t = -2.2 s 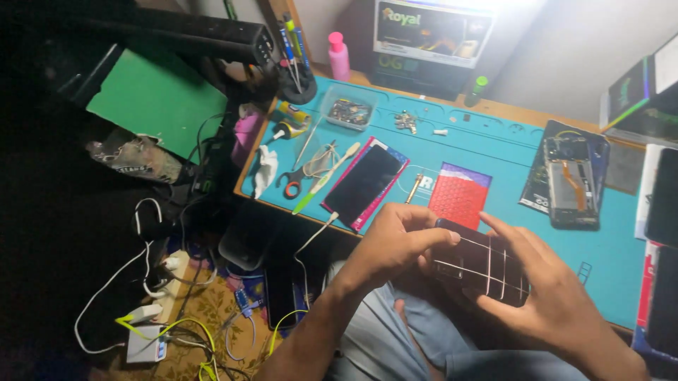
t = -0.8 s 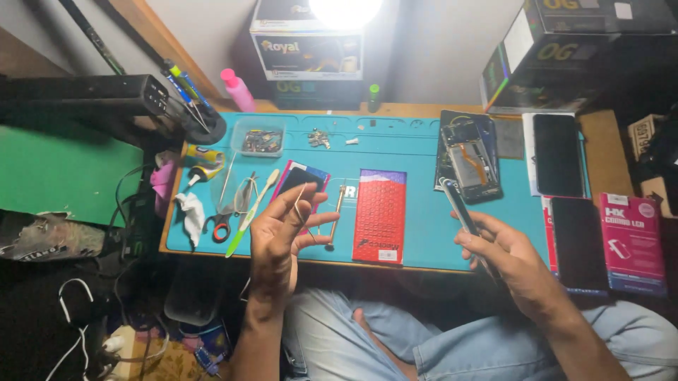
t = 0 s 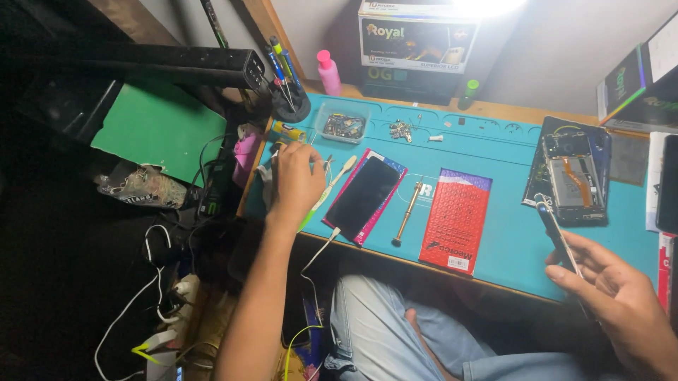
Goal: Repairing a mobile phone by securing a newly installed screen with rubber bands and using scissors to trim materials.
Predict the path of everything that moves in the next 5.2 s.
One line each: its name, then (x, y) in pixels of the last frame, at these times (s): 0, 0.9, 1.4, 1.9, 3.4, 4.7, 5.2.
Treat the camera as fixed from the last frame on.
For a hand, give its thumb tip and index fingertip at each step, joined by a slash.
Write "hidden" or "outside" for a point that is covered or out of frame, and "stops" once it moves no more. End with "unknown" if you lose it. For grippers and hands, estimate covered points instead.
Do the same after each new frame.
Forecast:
black phone wrapped in rubber bands: (561, 249) (544, 254) (539, 293) (537, 298) (612, 244) (553, 254) (573, 258)
pale rubber band loop: hidden (438, 232) (534, 289) (538, 306) (536, 256) (544, 249) (499, 246)
pale rubber band strand: (312, 140) (306, 155) stops
left hand: (317, 162)/(317, 162) (444, 235)/(449, 218) (546, 342)/(537, 239) (556, 359)/(544, 258) (427, 258)/(463, 265) (534, 323)/(549, 281) (485, 250)/(487, 209)
right hand: (558, 279)/(557, 240) (537, 289)/(535, 244) (524, 325)/(558, 249) (522, 323)/(556, 261) (627, 274)/(582, 242) (559, 294)/(547, 238) (549, 301)/(587, 234)

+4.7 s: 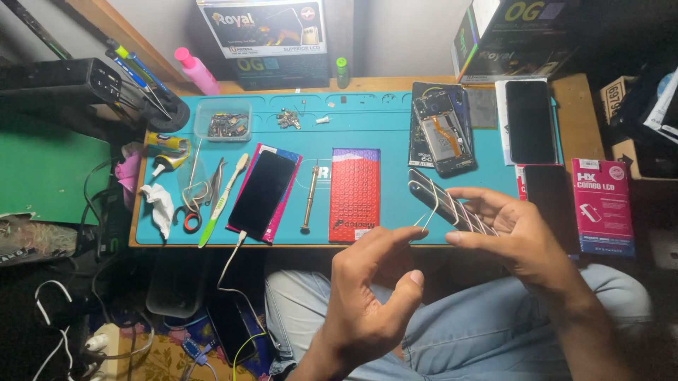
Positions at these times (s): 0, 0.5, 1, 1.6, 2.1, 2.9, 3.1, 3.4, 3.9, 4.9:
black phone wrapped in rubber bands: (450, 208) (460, 209) (448, 243) (453, 228) (450, 214) (446, 208) (455, 189) (436, 212) (435, 219) (675, 226)
pale rubber band loop: (430, 206) (394, 213) (392, 236) (403, 224) (408, 210) (403, 200) (418, 169) (418, 165) (423, 172) hidden
left hand: (413, 278)/(424, 236) (372, 220)/(377, 180) (397, 247)/(397, 208) (393, 221)/(400, 203) (403, 190)/(415, 188) (399, 182)/(413, 174) (393, 182)/(405, 172) (393, 176)/(405, 175) (402, 188)/(404, 181) (502, 241)/(496, 232)
right hand: (458, 244)/(445, 195) (447, 253)/(469, 184) (460, 285)/(441, 211) (465, 263)/(448, 198) (463, 240)/(452, 183) (456, 233)/(454, 176) (445, 226)/(469, 161) (448, 226)/(451, 186) (440, 244)/(453, 196) (667, 224)/(633, 212)

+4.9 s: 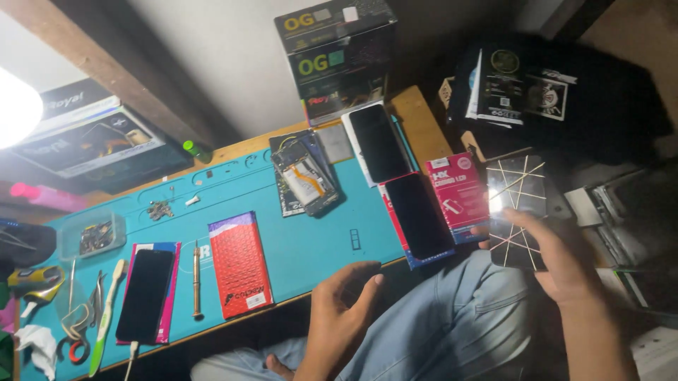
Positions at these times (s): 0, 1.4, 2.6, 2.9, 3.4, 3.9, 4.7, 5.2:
black phone wrapped in rubber bands: (518, 212) (332, 348) outside outside outside outside outside outside
pink HX Combo LCD box: (460, 195) outside outside outside outside outside outside outside
left hand: (378, 282)/(377, 271) outside outside outside outside outside outside outside
right hand: (510, 214)/(488, 207) (355, 367)/(326, 333) outside outside outside outside outside/(236, 366) outside

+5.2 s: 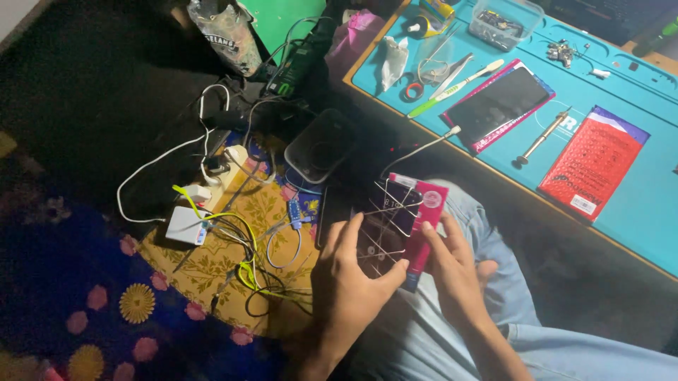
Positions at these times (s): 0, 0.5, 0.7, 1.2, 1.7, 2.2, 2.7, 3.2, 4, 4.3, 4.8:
black phone wrapped in rubber bands: (388, 228) (384, 221) (385, 219) (380, 222) (380, 223) (379, 221) (380, 218) (380, 216) (176, 260) (159, 261) (172, 246)
pink HX Combo LCD box: (415, 228) (388, 217) (387, 215) (386, 222) (385, 223) (384, 221) (386, 218) (384, 217) (179, 266) (163, 265) (172, 249)
neon yellow charging cable: (250, 270) (245, 258) (241, 259) (256, 256) (261, 258) (260, 257) (256, 257) (247, 261) (239, 276) (256, 259) (256, 248)
left hand: (399, 264)/(364, 215) (390, 255)/(357, 209) (398, 253)/(358, 205) (371, 246)/(360, 213) (375, 250)/(361, 214) (395, 245)/(360, 209) (395, 243)/(360, 207) (395, 244)/(356, 199) (207, 270)/(159, 266) (185, 262)/(144, 267) (196, 246)/(162, 250)
right hand: (430, 230)/(427, 206) (412, 227)/(395, 207) (412, 218)/(392, 201) (413, 216)/(386, 201) (406, 225)/(392, 204) (404, 224)/(389, 202) (403, 223)/(388, 202) (402, 227)/(390, 202) (413, 229)/(396, 209) (417, 259)/(403, 238) (438, 247)/(426, 224)

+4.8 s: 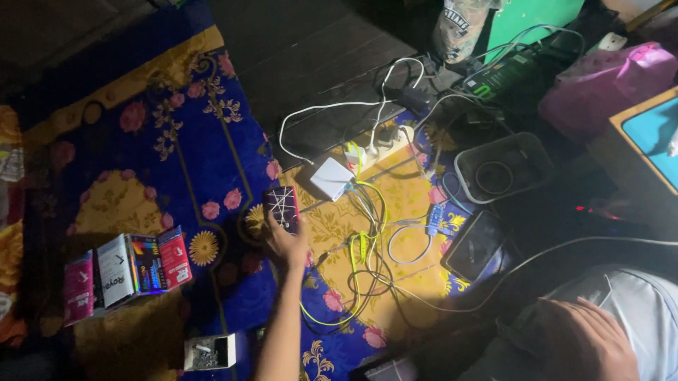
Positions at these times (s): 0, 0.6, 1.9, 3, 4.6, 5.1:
neon yellow charging cable: (358, 248) (380, 264) hidden hidden hidden hidden
left hand: (302, 219)/(272, 210) (593, 338)/(593, 314) outside outside unknown
right hand: (565, 340)/(558, 308) (623, 332)/(608, 315) outside outside outside outside

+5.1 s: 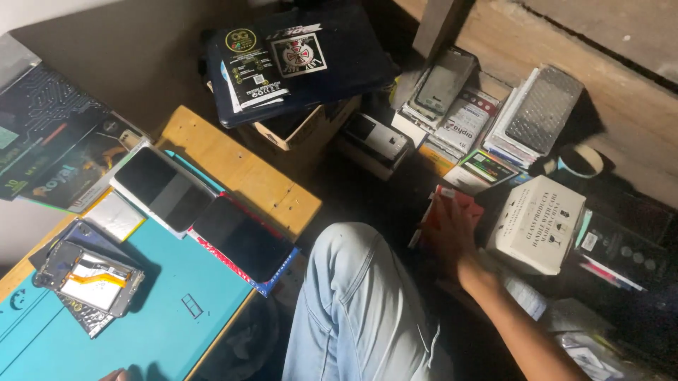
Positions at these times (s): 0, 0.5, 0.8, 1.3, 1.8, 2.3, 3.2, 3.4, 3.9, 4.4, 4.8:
red bubble-wrap sleeve: (449, 217) (434, 222) hidden hidden hidden hidden hidden hidden hidden hidden hidden
opened phone with orange flex cable: (90, 278) (90, 278) (90, 278) (90, 278) (90, 278) (85, 266) (147, 245) (152, 229) (227, 170) (222, 181) (212, 185)
dark blue phone back cover: hidden hidden hidden hidden hidden hidden (85, 279) (85, 277) (68, 282) (94, 283) (113, 286)
flat black OG screen protector package: (87, 288) (87, 288) (87, 288) (87, 288) (87, 288) (87, 288) (67, 291) (62, 289) (28, 312) (35, 320) (45, 315)
right hand: (434, 241)/(430, 210) (433, 233)/(440, 196) (354, 211)/(369, 220) (99, 353)/(77, 319) (80, 311)/(61, 250) (92, 303)/(106, 253) (150, 291)/(143, 231) (145, 274)/(145, 226) (216, 206)/(225, 159) (206, 220)/(213, 184) (196, 225)/(207, 186)

